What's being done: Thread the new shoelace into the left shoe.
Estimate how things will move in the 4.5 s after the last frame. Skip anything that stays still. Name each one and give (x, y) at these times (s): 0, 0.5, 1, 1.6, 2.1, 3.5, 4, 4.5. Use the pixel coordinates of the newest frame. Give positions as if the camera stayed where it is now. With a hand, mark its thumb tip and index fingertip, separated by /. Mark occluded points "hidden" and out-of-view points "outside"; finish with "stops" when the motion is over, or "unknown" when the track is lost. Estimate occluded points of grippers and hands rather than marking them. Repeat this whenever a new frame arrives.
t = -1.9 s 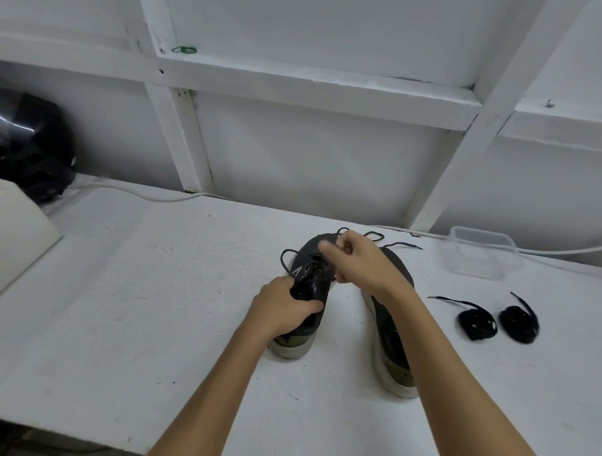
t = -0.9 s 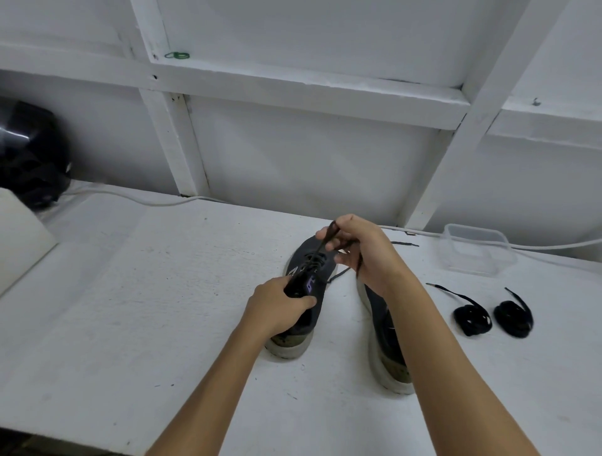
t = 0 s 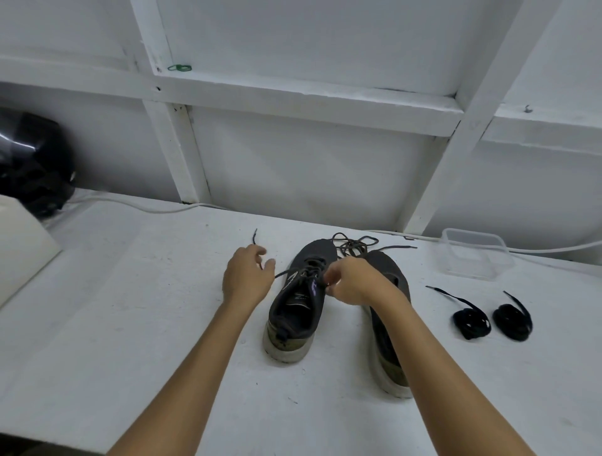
dark gray sneaker: (301, 299) (300, 300) (293, 297) (288, 299) stops
dark gray shoelace: (309, 271) (312, 268) (295, 266) (302, 267) (291, 247) (297, 253) (293, 261) (289, 267)
left hand: (270, 258)/(261, 248) (312, 261)/(312, 252) (280, 258)/(279, 256) (293, 250)/(303, 240) (268, 237)/(273, 250) (289, 266)/(286, 262) (299, 276)/(298, 289) (298, 283)/(302, 286)
right hand: (329, 287)/(322, 282) (328, 283)/(331, 283) (307, 280)/(310, 285) (332, 245)/(341, 256) (337, 238)/(343, 251) (325, 261)/(323, 261) (317, 275)/(318, 271) (308, 280)/(305, 277)

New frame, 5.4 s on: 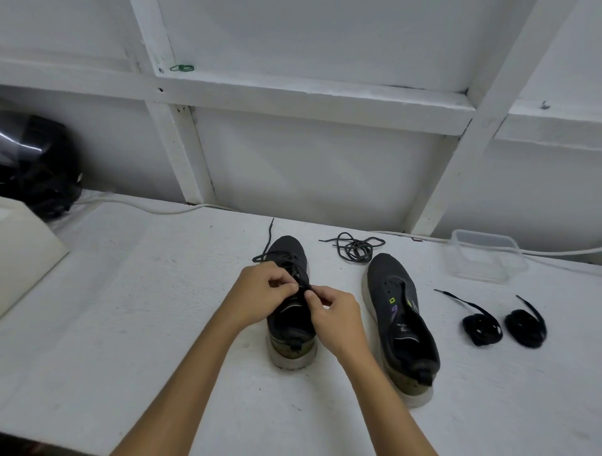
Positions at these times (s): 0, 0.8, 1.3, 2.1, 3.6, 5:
left hand: (296, 285)/(300, 287) (301, 286)/(291, 290) (288, 259)/(278, 268) (283, 237)/(290, 248) (267, 275)/(268, 278) (288, 269)/(292, 270)
right hand: (311, 291)/(299, 288) (285, 303)/(300, 295) (292, 301)/(302, 297) (292, 294)/(303, 299) (327, 300)/(319, 304) (302, 264)/(298, 267)

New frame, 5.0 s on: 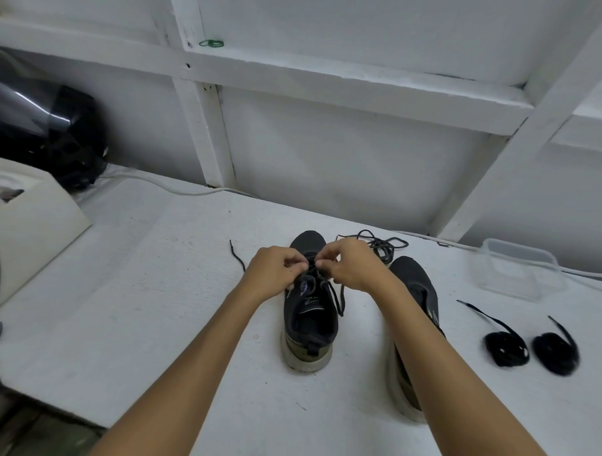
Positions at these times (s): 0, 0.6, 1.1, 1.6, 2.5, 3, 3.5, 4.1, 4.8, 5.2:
left hand: (304, 264)/(308, 265) (304, 265)/(305, 266) (304, 264)/(303, 263) (296, 262)/(291, 262) (299, 265)/(299, 267) (291, 263)/(282, 259) (303, 273)/(306, 274) (298, 264)/(296, 267) (297, 265)/(299, 271) (288, 272)/(282, 271)
right hand: (319, 260)/(315, 263) (321, 262)/(318, 265) (317, 261)/(320, 266) (316, 262)/(313, 261) (313, 264)/(316, 271) (321, 270)/(335, 262) (312, 272)/(311, 272) (322, 267)/(319, 272) (322, 267)/(319, 273) (321, 275)/(332, 275)

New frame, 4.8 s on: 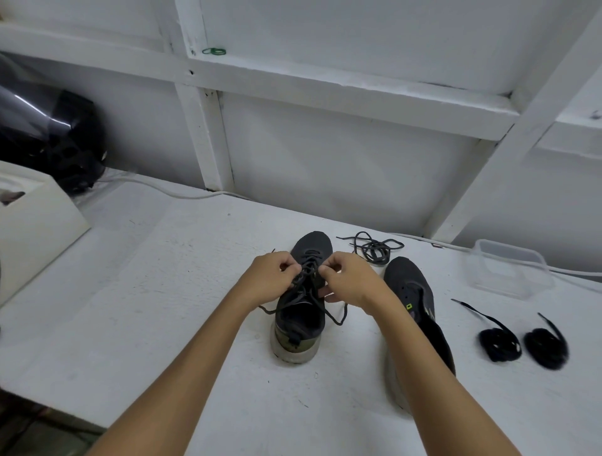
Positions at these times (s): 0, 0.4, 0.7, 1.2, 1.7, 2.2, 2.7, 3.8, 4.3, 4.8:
left hand: (298, 265)/(300, 271) (289, 272)/(283, 270) (299, 286)/(309, 274) (297, 282)/(304, 273) (300, 302)/(302, 301) (300, 297)/(302, 280) (308, 292)/(291, 298) (297, 285)/(292, 291) (283, 268)/(284, 286) (273, 276)/(275, 280)
right hand: (323, 266)/(320, 272) (322, 274)/(332, 274) (320, 290)/(311, 283) (330, 289)/(311, 283) (328, 288)/(310, 279) (330, 288)/(317, 290) (312, 292)/(325, 294) (330, 282)/(327, 289) (334, 282)/(327, 292) (344, 279)/(341, 281)

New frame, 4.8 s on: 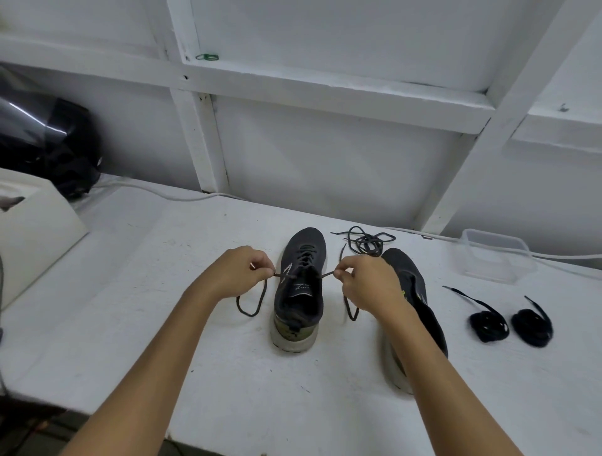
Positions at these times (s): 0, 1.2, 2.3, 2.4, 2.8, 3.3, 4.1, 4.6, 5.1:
dark gray shoelace: (304, 265) (311, 250) (308, 247) (308, 248) (306, 249) (305, 263) (303, 266) stops
left hand: (272, 269)/(273, 273) (305, 262)/(306, 256) (288, 227)/(291, 226) (290, 226)/(293, 225) (273, 229)/(269, 229) (270, 265)/(277, 251) (283, 269)/(282, 277) (288, 277)/(285, 276) (281, 268)/(281, 272)
right hand: (339, 269)/(336, 272) (317, 243)/(311, 242) (332, 240)/(324, 237) (332, 241)/(323, 237) (336, 247)/(330, 245) (337, 287)/(354, 279) (324, 291)/(329, 285) (315, 270)/(308, 268) (335, 267)/(330, 268)

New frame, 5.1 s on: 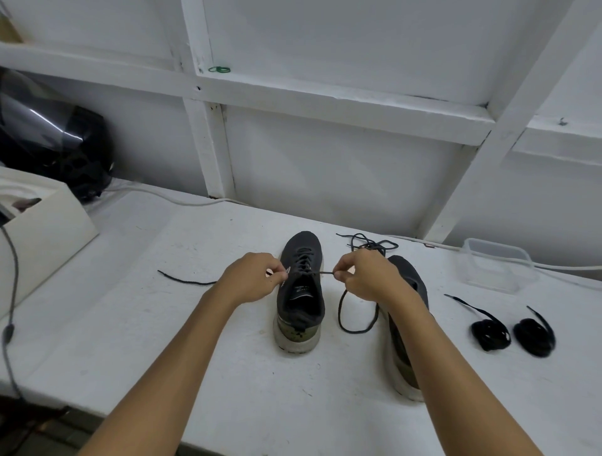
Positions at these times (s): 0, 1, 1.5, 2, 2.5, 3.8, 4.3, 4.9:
dark gray shoelace: (303, 270) (302, 267) (305, 264) (305, 262) (307, 261) (311, 259) (308, 260) (312, 264)
left hand: (286, 272)/(286, 276) (266, 272)/(276, 266) (291, 253)/(289, 238) (294, 253)/(292, 239) (301, 259)/(304, 251) (304, 261)/(304, 257) (301, 261)/(305, 254) (303, 264)/(314, 258)
right hand: (339, 273)/(334, 273) (355, 278)/(333, 272) (330, 260)/(320, 256) (315, 258)/(320, 238) (307, 263)/(312, 258) (315, 262)/(310, 257) (314, 263)/(308, 257) (318, 267)/(312, 261)

